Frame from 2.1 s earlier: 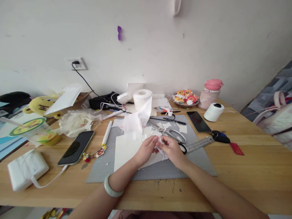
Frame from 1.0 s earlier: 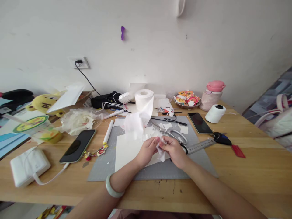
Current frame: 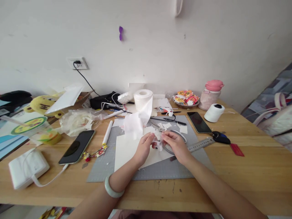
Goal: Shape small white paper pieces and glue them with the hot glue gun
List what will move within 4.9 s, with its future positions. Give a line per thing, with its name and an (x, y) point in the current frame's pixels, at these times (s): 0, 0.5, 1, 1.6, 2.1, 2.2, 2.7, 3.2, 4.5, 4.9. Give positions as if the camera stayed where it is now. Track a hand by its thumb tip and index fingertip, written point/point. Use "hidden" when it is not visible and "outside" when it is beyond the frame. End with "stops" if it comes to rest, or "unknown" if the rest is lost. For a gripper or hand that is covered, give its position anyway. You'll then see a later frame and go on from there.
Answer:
crumpled white tissue piece: (158, 144) (161, 147) (159, 145) (159, 145) (159, 144) (159, 144) (160, 146) (162, 150) (158, 146) (158, 147)
left hand: (155, 133)/(156, 141) (158, 136)/(159, 145) (157, 133)/(158, 143) (156, 134)/(158, 143) (156, 134)/(156, 144) (155, 133)/(156, 145) (159, 135)/(159, 145) (160, 137)/(158, 148) (159, 135)/(161, 147) (159, 136)/(157, 147)
right hand: (161, 135)/(163, 139) (162, 135)/(161, 136) (160, 136)/(161, 138) (158, 139)/(159, 137) (156, 141)/(158, 141) (156, 141)/(158, 142) (158, 137)/(160, 141) (159, 138)/(161, 147) (159, 135)/(160, 144) (157, 138)/(160, 143)

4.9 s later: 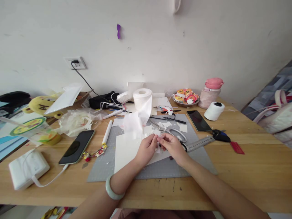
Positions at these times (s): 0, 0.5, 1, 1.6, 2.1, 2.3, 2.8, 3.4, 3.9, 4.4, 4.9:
crumpled white tissue piece: (158, 146) (158, 148) (151, 136) (152, 141) (150, 144) (153, 146) (153, 150) (151, 150) (152, 153) (149, 158) (150, 159)
small white paper piece: hidden hidden (165, 132) hidden hidden hidden (157, 139) (158, 138) (157, 140) (163, 133) (157, 138)
left hand: (159, 136)/(157, 146) (161, 137)/(160, 147) (149, 128)/(153, 136) (149, 129)/(152, 135) (150, 128)/(151, 138) (154, 130)/(155, 137) (158, 133)/(158, 139) (157, 132)/(157, 138) (158, 133)/(158, 139) (155, 131)/(156, 136) (155, 132)/(155, 136)
right hand: (157, 137)/(160, 143) (159, 138)/(163, 146) (166, 130)/(168, 136) (154, 146)/(156, 147) (151, 152)/(154, 153) (154, 143)/(156, 146) (153, 143)/(157, 150) (161, 134)/(162, 141) (156, 140)/(157, 146) (166, 130)/(168, 135) (158, 138)/(159, 143)

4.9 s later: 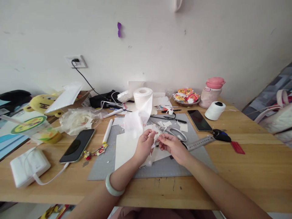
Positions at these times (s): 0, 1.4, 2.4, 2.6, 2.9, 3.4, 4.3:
small white paper piece: (157, 137) (151, 143) (159, 135) (160, 136) (161, 137) (160, 136) (155, 131)
left hand: (155, 131)/(156, 136) (152, 127)/(153, 134) (156, 134)/(159, 133) (160, 138)/(162, 137) (159, 136)/(160, 139) (160, 139)/(158, 140) (154, 130)/(154, 133)
right hand: (158, 137)/(159, 142) (160, 139)/(162, 144) (161, 133)/(162, 138) (160, 134)/(164, 141) (163, 131)/(162, 140) (159, 136)/(159, 140) (166, 138)/(169, 135)

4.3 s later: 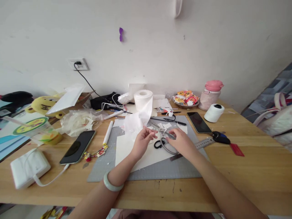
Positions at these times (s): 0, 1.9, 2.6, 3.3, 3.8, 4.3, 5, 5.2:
large silver scissors: (167, 135) (153, 138) stops
small white paper piece: (155, 133) (135, 124) (135, 124) (136, 125) (136, 125) (129, 123) (131, 122) (131, 121)
left hand: (154, 132)/(154, 135) (132, 121)/(135, 119) unknown
right hand: (166, 139)/(169, 137) (162, 147)/(153, 148) (161, 149)/(153, 148) (157, 151)/(151, 148) (157, 150)/(152, 148) (161, 142)/(152, 148) stops

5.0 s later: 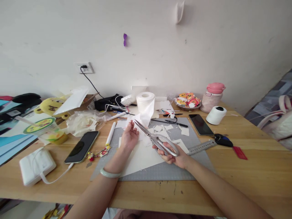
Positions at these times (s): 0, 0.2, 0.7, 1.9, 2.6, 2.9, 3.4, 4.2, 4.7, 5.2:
right hand: (163, 143)/(155, 149) (164, 143)/(155, 148) (162, 144)/(155, 148) (161, 145)/(154, 148) (161, 145)/(154, 149) (162, 145)/(154, 149) (163, 146)/(154, 150) (162, 148)/(153, 150) (160, 152)/(153, 149) (160, 151)/(154, 149)

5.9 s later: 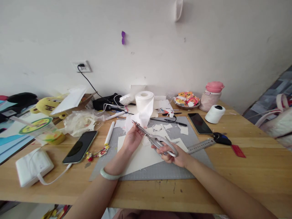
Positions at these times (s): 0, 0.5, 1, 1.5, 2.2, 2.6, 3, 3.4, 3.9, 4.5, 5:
large silver scissors: (152, 139) (153, 139) (154, 138) (153, 139) (152, 139) (158, 134) (167, 134) (170, 134) stops
crumpled white tissue piece: (145, 142) (145, 142) (145, 142) (145, 142) (145, 142) (145, 142) (145, 142) (145, 142) (145, 142) (155, 141) (161, 144)
small white paper piece: (136, 125) (136, 125) (138, 124) (138, 125) (137, 123) (136, 122) (149, 128) (156, 137) (161, 140) stops
right hand: (160, 150)/(154, 148) (159, 150)/(153, 148) (162, 146)/(154, 149) (160, 148)/(153, 148) (162, 144)/(153, 150) (161, 143)/(160, 143) (169, 140)/(170, 138) (160, 146)/(155, 142) (164, 141)/(158, 142) (163, 140)/(162, 142) (163, 139)/(161, 140)

